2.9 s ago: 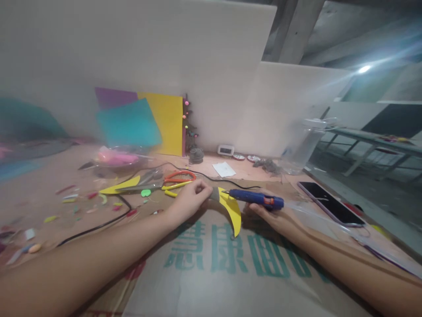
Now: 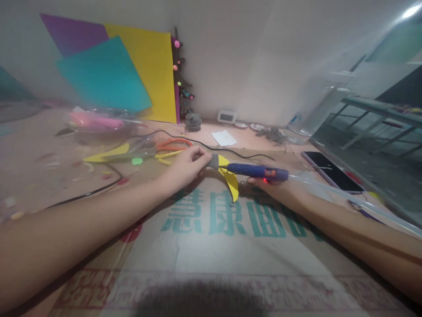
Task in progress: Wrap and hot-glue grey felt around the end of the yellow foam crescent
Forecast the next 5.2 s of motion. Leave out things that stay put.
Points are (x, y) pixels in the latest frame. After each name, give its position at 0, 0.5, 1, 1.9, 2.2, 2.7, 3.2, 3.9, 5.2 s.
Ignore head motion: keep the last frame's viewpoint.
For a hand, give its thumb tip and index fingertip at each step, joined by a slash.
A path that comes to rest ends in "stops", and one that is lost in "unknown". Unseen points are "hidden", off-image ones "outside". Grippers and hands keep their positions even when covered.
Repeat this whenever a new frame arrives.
yellow foam crescent with grey wrapped end: (227, 174) (228, 175) (228, 175) (230, 177) (229, 177) (233, 170) (235, 163) (224, 137) (236, 136)
blue hot glue gun: hidden (261, 171) (262, 169) (264, 168) (265, 167) (281, 131) (245, 119) (243, 123) (243, 123)
grey yarn strand: hidden hidden hidden hidden hidden (259, 183) (259, 183) (259, 183) (231, 171)
left hand: (212, 155)/(206, 161) (213, 156)/(207, 163) (215, 157)/(209, 164) (217, 159)/(210, 166) (217, 160)/(210, 166) (218, 158)/(214, 163) (216, 156)/(211, 158) (212, 151)/(209, 153) (218, 148)/(221, 152)

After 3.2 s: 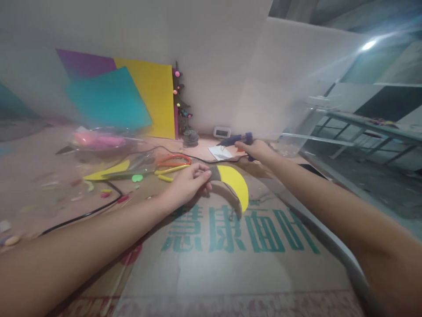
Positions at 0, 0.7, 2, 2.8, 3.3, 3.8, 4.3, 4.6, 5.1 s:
yellow foam crescent with grey wrapped end: (232, 178) (220, 154) (231, 154) (225, 169) (221, 161) (229, 170) (232, 184) (233, 191) (234, 203)
grey yarn strand: (232, 204) (232, 204) (228, 187) (220, 197) (230, 183) (224, 188) (226, 201) (233, 194) (236, 182)
left hand: (214, 172)/(210, 174) (210, 167)/(207, 169) (216, 165)/(219, 169) (210, 166)/(206, 171) (211, 168)/(207, 172) (216, 177)/(210, 181) (217, 182)/(211, 186) (220, 183)/(215, 189) (222, 188)/(221, 195)
right hand: (235, 144)/(238, 150) (249, 157)/(244, 154) (228, 195)/(221, 167) (223, 229)/(235, 222) (230, 191)/(225, 171) (232, 206)/(229, 209) (245, 232)/(241, 235) (247, 193)/(243, 194) (241, 175)/(241, 178)

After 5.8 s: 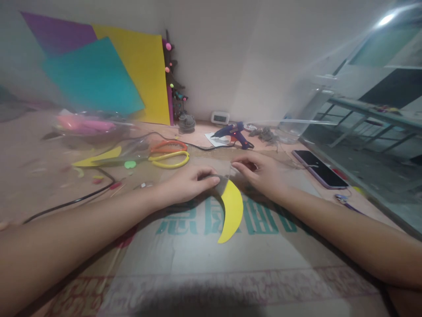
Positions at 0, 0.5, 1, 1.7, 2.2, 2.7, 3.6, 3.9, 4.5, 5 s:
yellow foam crescent with grey wrapped end: (231, 196) (235, 186) (230, 170) (230, 171) (228, 173) (227, 177) (230, 169) (232, 181) (234, 189) (234, 187)
grey yarn strand: (230, 171) (225, 166) hidden hidden hidden hidden hidden (224, 163) (222, 165) (227, 167)
left hand: (220, 179)/(213, 188) (220, 176)/(215, 183) (215, 168)/(215, 169) (216, 171)/(219, 153) unknown
right hand: (233, 164)/(232, 166) (232, 166)/(224, 163) (230, 166)/(229, 172) (227, 168)/(227, 174) (226, 172)/(228, 178) (226, 174)/(227, 181) (232, 164)/(229, 170) (231, 167)/(229, 164) (223, 178)/(228, 183) (233, 165)/(234, 164)

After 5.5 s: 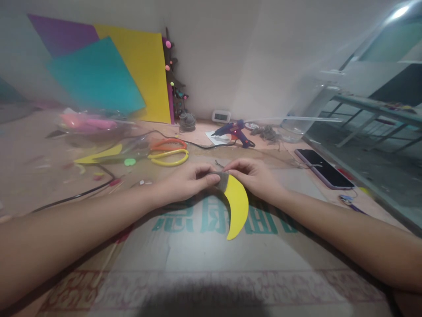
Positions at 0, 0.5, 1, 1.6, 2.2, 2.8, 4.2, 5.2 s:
yellow foam crescent with grey wrapped end: (235, 191) (231, 183) (225, 177) (221, 177) (222, 179) (226, 184) (225, 177) (238, 160)
grey yarn strand: (220, 166) (227, 165) hidden hidden hidden hidden (235, 164) (230, 166)
left hand: (221, 178)/(216, 186) (217, 168)/(211, 181) (203, 144)/(212, 152) (209, 158)/(208, 162) (212, 158)/(208, 165) (215, 165)/(212, 171) (215, 161)/(210, 171) (218, 162)/(214, 178)
right hand: (225, 172)/(223, 174) (232, 161)/(224, 155) (226, 166)/(225, 172) (224, 166)/(229, 169) (226, 164)/(228, 171) (226, 167)/(228, 173) (238, 154)/(237, 156) (241, 161)/(246, 164)

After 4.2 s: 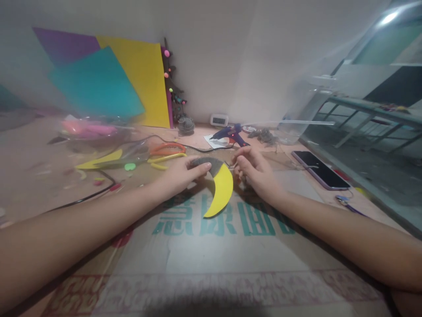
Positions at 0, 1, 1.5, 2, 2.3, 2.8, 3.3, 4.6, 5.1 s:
yellow foam crescent with grey wrapped end: (223, 180) (234, 163) (219, 173) (218, 178) (218, 177) (217, 176) (218, 172) (211, 155) (221, 161)
grey yarn strand: (232, 167) (230, 167) (226, 168) (223, 169) (226, 168) (229, 166) (233, 170) hidden (241, 181)
left hand: (213, 165)/(209, 175) (215, 166)/(212, 182) (210, 162)/(200, 172) (208, 164)/(199, 173) (207, 164)/(199, 173) (205, 162)/(197, 168) (203, 161)/(196, 168) (195, 151)/(196, 155) (208, 160)/(206, 159)
right hand: (235, 157)/(234, 159) (238, 164)/(243, 167) (226, 184)/(225, 167) (228, 167)/(227, 169) (233, 162)/(232, 163) (242, 162)/(232, 157) (263, 144)/(255, 134) unknown

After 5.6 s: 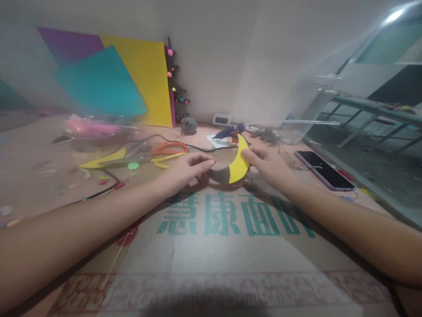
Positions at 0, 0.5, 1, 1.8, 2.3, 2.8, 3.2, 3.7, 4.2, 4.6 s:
yellow foam crescent with grey wrapped end: (237, 169) (216, 145) (219, 144) (228, 154) (225, 153) (222, 153) stops
blue hot glue gun: (231, 131) (231, 131) (231, 131) (237, 131) (246, 118) (264, 161) (258, 169) (255, 170) stops
grey yarn strand: (247, 185) (224, 167) (223, 179) (229, 178) stops
left hand: (215, 163)/(215, 165) (212, 159)/(207, 163) (211, 157)/(207, 159) (215, 163)/(210, 170) (213, 160)/(208, 168) (210, 158)/(205, 166) stops
right hand: (240, 151)/(242, 162) (228, 175)/(225, 174) (234, 232)/(239, 210) (230, 143)/(233, 137) (240, 131)/(239, 131) (256, 168)/(256, 171) (248, 176)/(253, 177) (245, 176)/(254, 178) stops

